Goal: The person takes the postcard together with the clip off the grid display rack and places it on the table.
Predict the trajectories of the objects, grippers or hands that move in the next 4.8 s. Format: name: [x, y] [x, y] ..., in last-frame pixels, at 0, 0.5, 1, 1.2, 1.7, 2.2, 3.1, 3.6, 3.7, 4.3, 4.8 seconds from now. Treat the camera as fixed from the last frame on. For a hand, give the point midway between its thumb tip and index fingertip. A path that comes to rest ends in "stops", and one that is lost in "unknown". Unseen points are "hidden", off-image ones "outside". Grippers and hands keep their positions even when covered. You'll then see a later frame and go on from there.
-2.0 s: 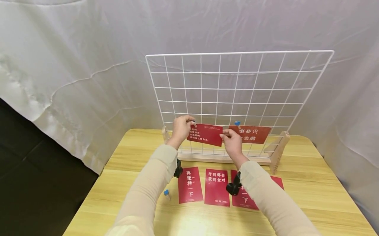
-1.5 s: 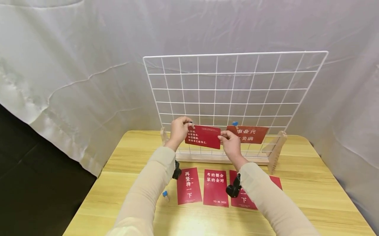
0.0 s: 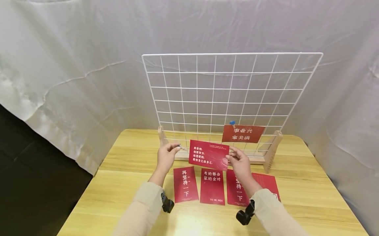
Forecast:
crimson postcard with four lines of small white text: [209, 155] [215, 165] [220, 183] [224, 190] [237, 204] [246, 214] [252, 226] stops
wooden clip with dark blue heart: [181, 147] [173, 159] [168, 171] [164, 175] [159, 188] [154, 197] stops
left hand: [181, 145] [173, 157] [168, 167] [164, 172] [159, 186] [156, 195] [154, 198] [154, 198] [154, 198] [157, 189] [173, 180]
right hand: [229, 151] [235, 160] [240, 175] [245, 181] [257, 197] [266, 207] [273, 221] [273, 220] [274, 221] [269, 207] [259, 192]

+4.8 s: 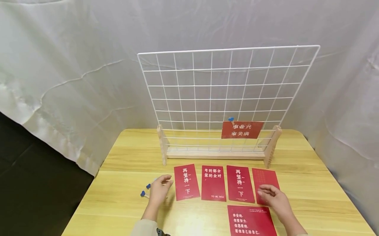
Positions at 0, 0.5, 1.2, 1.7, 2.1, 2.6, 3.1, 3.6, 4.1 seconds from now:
left hand: [173, 178] [192, 160] [218, 138] [231, 123] [236, 120] stops
right hand: [260, 188] [260, 170] [263, 151] [262, 139] [261, 132] [261, 129] [261, 131] [261, 130] [261, 135]

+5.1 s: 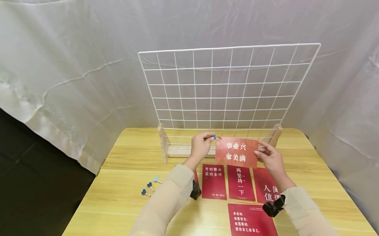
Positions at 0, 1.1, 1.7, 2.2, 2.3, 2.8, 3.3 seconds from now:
orange-red postcard with large white characters: [237, 151] [219, 176] [212, 190] [207, 197] [207, 199] [203, 212] [201, 221]
wooden clip with bright blue heart: [215, 138] [184, 161] [168, 174] [157, 191] [156, 193] [155, 203] [156, 205]
left hand: [216, 136] [184, 159] [168, 172] [158, 188] [157, 192] [155, 202] [156, 203]
right hand: [258, 147] [238, 167] [230, 178] [224, 185] [223, 187] [219, 197] [218, 206]

